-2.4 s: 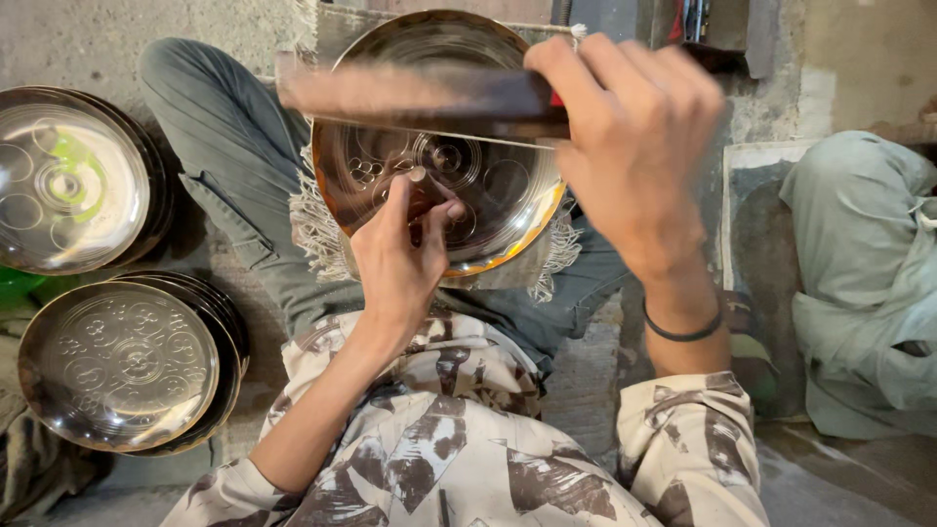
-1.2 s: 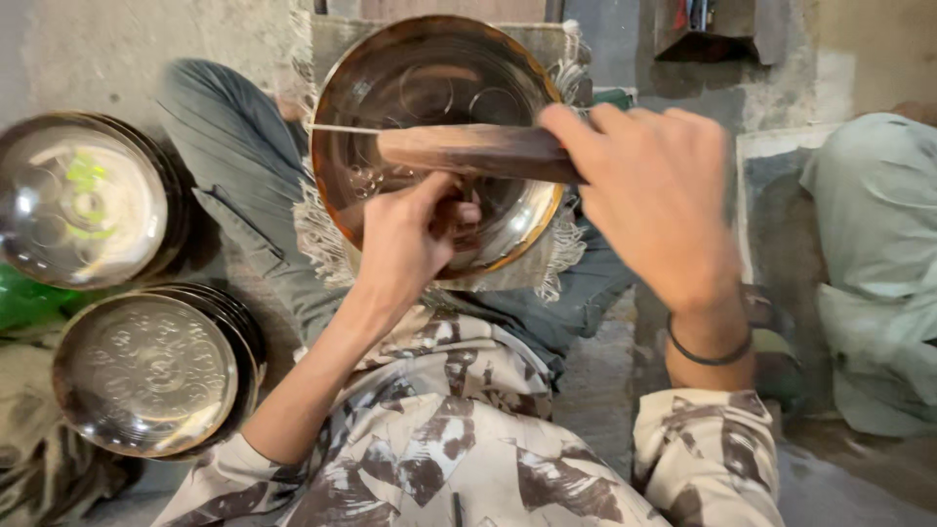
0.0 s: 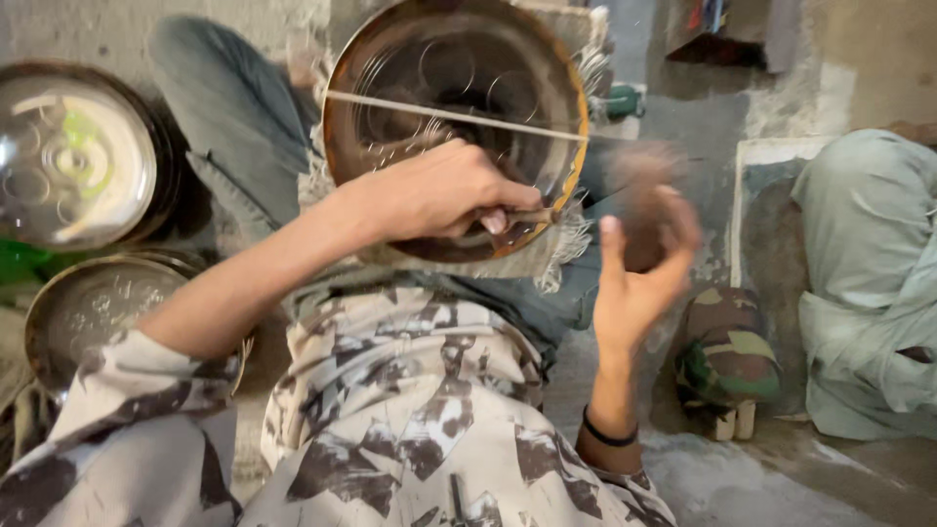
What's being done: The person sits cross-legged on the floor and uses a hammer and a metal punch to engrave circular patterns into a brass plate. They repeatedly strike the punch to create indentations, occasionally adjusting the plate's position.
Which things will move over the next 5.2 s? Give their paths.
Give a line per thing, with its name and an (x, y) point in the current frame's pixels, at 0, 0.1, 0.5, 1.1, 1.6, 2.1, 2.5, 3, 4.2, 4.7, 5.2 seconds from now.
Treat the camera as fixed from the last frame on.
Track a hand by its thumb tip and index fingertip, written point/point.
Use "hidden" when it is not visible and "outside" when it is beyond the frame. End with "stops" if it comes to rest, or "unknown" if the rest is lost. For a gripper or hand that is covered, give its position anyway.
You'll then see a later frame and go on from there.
wooden mallet stick: (646, 208) (714, 240) (558, 227) (649, 155) (503, 137) (490, 125) (494, 131) (631, 102) (598, 231) (639, 231) (556, 172)
metal punch: (527, 217) (525, 223) (516, 234) (463, 166) hidden hidden hidden (445, 147) (532, 210) (527, 201) (501, 173)
left hand: (485, 221)/(520, 209) (491, 227)/(528, 215) (491, 234)/(542, 228) (453, 200)/(471, 157) (442, 203)/(460, 162) (448, 199)/(458, 164) (451, 192)/(446, 172) (454, 175)/(445, 132) (492, 198)/(563, 203) (486, 196)/(547, 192) (462, 201)/(515, 163)
right hand: (609, 224)/(658, 206) (614, 231)/(670, 207) (574, 251)/(597, 222) (592, 200)/(640, 163) (558, 167)/(525, 120) (565, 121)/(484, 77) (574, 142)/(478, 77) (616, 140)/(656, 99) (588, 238)/(621, 215) (598, 235)/(675, 214) (582, 227)/(585, 155)

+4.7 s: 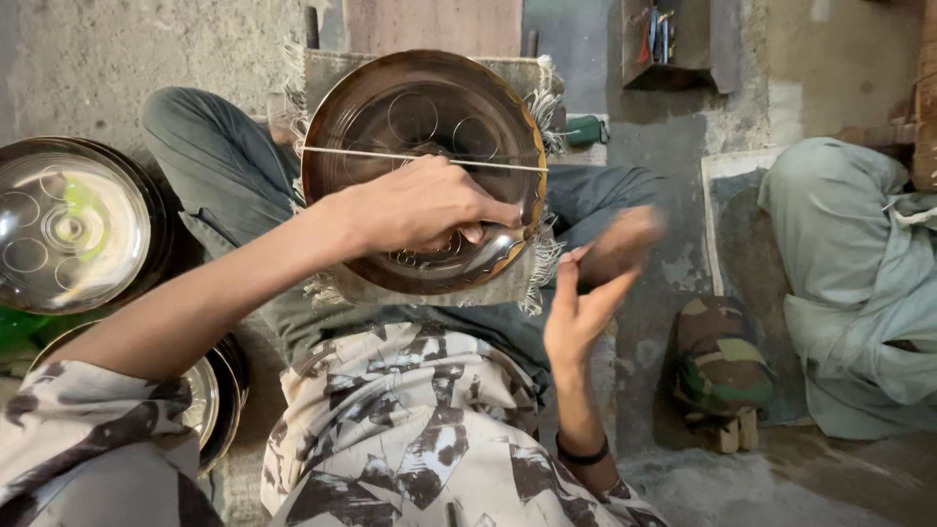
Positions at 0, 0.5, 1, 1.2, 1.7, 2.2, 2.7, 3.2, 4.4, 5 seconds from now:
wooden mallet stick: (615, 249) (529, 201) (499, 156) (472, 154) (423, 165) (451, 168) (575, 141) (556, 184) (629, 217) (608, 128)
metal punch: (505, 230) (478, 206) (449, 181) hidden hidden hidden (298, 205) (220, 196) (435, 169) (445, 166)
left hand: (466, 228)/(523, 220) (443, 235)/(490, 196) (433, 218)/(450, 182) (426, 219)/(437, 182) (416, 221)/(419, 189) (425, 219)/(415, 197) (330, 209)/(313, 198) (265, 205)/(239, 193) (441, 199)/(442, 162) (423, 201)/(450, 158)
right hand: (577, 257)/(647, 230) (560, 250)/(553, 183) (565, 189)/(516, 124) (546, 176)/(480, 113) (518, 158)/(417, 117) (527, 150)/(430, 112) (541, 175)/(577, 155) (530, 207)/(563, 210) (577, 230)/(611, 217) (579, 210)/(653, 143)

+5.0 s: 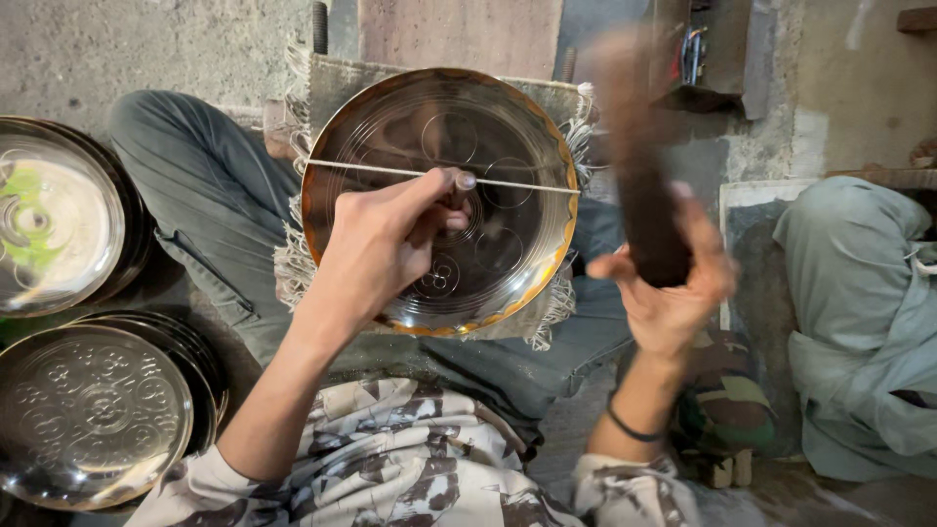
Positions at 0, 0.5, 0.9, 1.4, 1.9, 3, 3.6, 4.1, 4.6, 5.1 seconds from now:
wooden mallet stick: (641, 161) (465, 151) (507, 121) (475, 141) (563, 117) (697, 71) (478, 90) (583, 71) (791, 157) (742, 248)
metal punch: (458, 187) (451, 197) (462, 189) (452, 192) (427, 181) (459, 124) (464, 140) (477, 139) (554, 171) (569, 223)
left hand: (431, 222)/(465, 180) (441, 220)/(458, 190) (428, 229)/(457, 185) (430, 229)/(449, 195) (430, 206)/(442, 176) (434, 163)/(451, 130) (446, 167)/(456, 138) (448, 177)/(461, 146) (502, 206)/(539, 168) (530, 231)/(553, 206)
right hand: (600, 246)/(690, 184) (586, 200)/(563, 136) (565, 186)/(553, 120) (570, 186)/(563, 115) (617, 185)/(655, 131) (617, 140)/(642, 79) (575, 142)/(561, 64) (604, 131)/(594, 65) (711, 205)/(882, 195) (637, 329)/(734, 308)

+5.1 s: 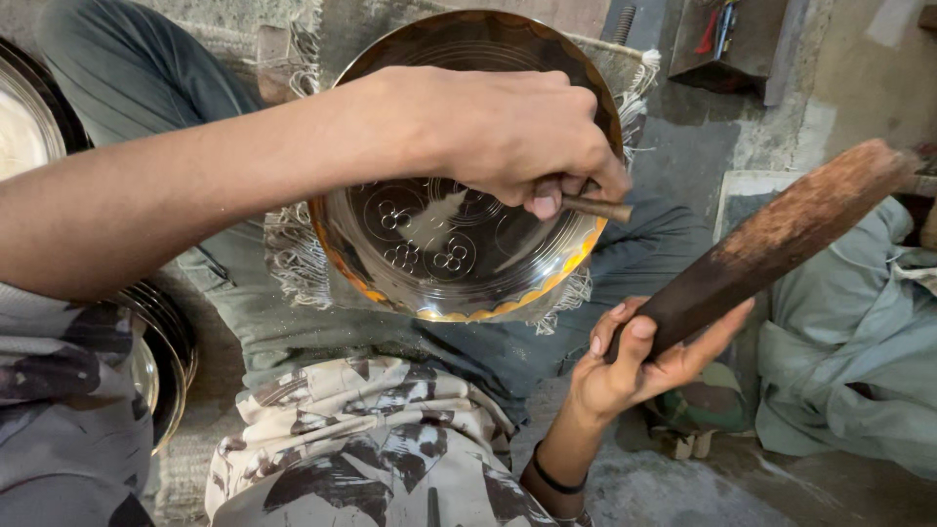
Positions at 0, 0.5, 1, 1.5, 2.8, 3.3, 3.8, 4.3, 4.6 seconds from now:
wooden mallet stick: (761, 246) (819, 292) (781, 231) (748, 248) (765, 255) (657, 228) (638, 233) (670, 238) (711, 221)
metal punch: (591, 206) (589, 211) (577, 216) (566, 214) (529, 218) (513, 215) (510, 216) (500, 198) (536, 136)
left hand: (547, 211)/(576, 186) (545, 218)/(573, 196) (537, 215)/(584, 200) (526, 210)/(572, 201) (493, 211)/(535, 204) (476, 209)/(544, 207) (475, 212)/(545, 208) (446, 189)/(516, 191) (480, 160)/(524, 134)
right hand: (644, 320)/(740, 305) (702, 313)/(809, 323) (598, 275)/(680, 244) (577, 283)/(657, 253) (636, 290)/(739, 288) (573, 288)/(637, 264) (552, 287)/(595, 264) (566, 307)/(667, 279) (606, 288)/(701, 272)

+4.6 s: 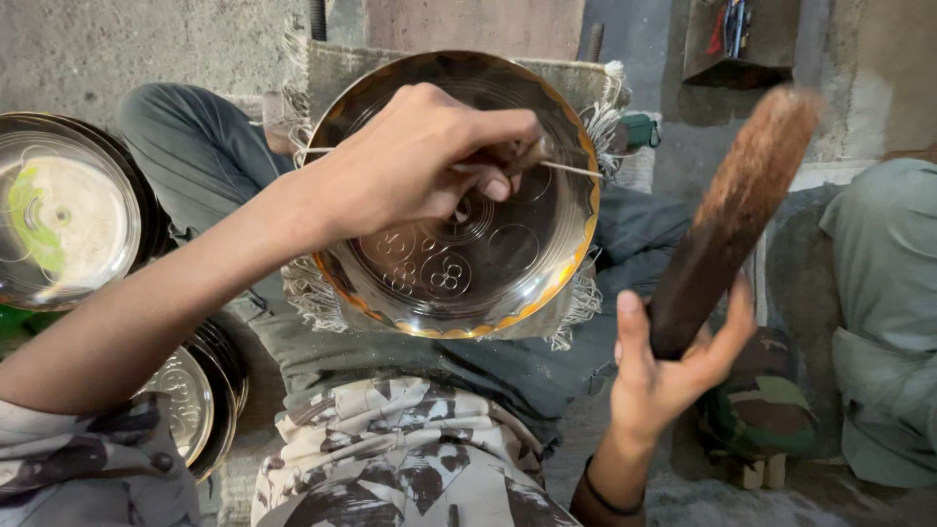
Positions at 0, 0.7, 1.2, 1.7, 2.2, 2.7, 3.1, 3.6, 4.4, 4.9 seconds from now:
wooden mallet stick: (729, 222) (731, 149) (747, 110) (558, 132) (731, 160) (816, 192) (526, 166) (537, 212) (672, 178) (647, 175)
metal punch: (526, 157) (539, 153) (533, 158) (525, 169) (503, 195) (503, 201) (499, 208) (483, 211) hidden hidden
left hand: (476, 184)/(511, 156) (485, 182)/(532, 143) (462, 202)/(521, 155) (463, 200)/(533, 143) (448, 228)/(499, 191) (430, 231)/(500, 190) (432, 234)/(496, 198) (448, 239)/(485, 199) (501, 313)/(500, 288) (369, 265)/(322, 219)
right hand: (624, 300)/(725, 277) (661, 194)/(813, 119) (635, 187)/(668, 108) (615, 215)/(645, 141) (642, 263)/(717, 230) (691, 226)/(819, 202) (570, 247)/(594, 172) (555, 285)/(596, 222) (592, 268)/(645, 240) (583, 264)/(641, 226)

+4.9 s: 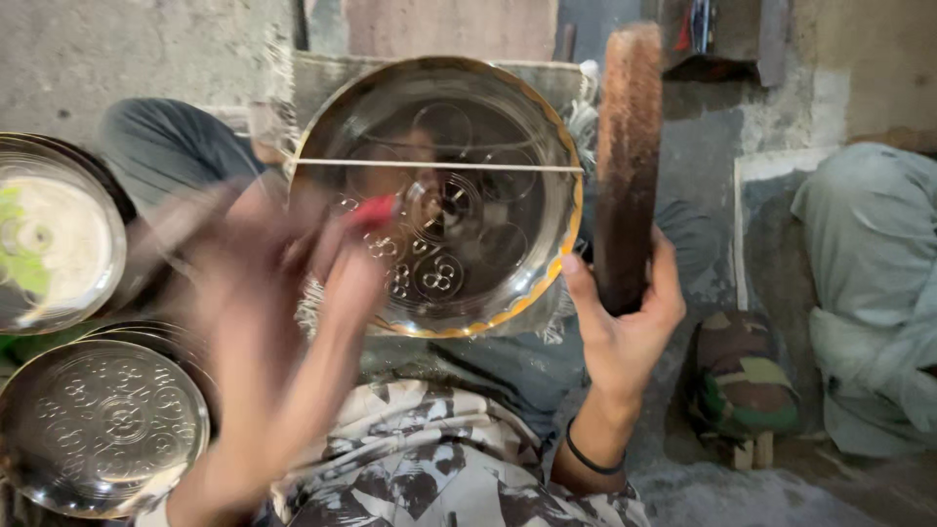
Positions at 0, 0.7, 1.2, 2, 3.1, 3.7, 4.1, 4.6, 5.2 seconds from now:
wooden mallet stick: (627, 168) (621, 70) (514, 36) (381, 126) (401, 132) (429, 69) (441, 94) (426, 116) (398, 80)
metal punch: hidden (390, 153) (384, 161) hidden hidden (390, 170) (393, 171) (427, 193) (424, 197)
left hand: (364, 268)/(315, 226) (412, 176)/(390, 130) (399, 176)/(380, 136) (396, 186)/(389, 147) (403, 188)/(396, 162) (402, 191)/(393, 153) (416, 192)/(399, 162) (438, 210)/(434, 187) (433, 208)/(423, 186)
right hand: (570, 257)/(623, 218) (585, 141)/(648, 81) (550, 109)/outside (526, 119)/(393, 81) (541, 109)/(405, 64) (584, 109)/(522, 20) (568, 120)/(485, 29) (554, 150)/(525, 50) (567, 131)/(520, 51)

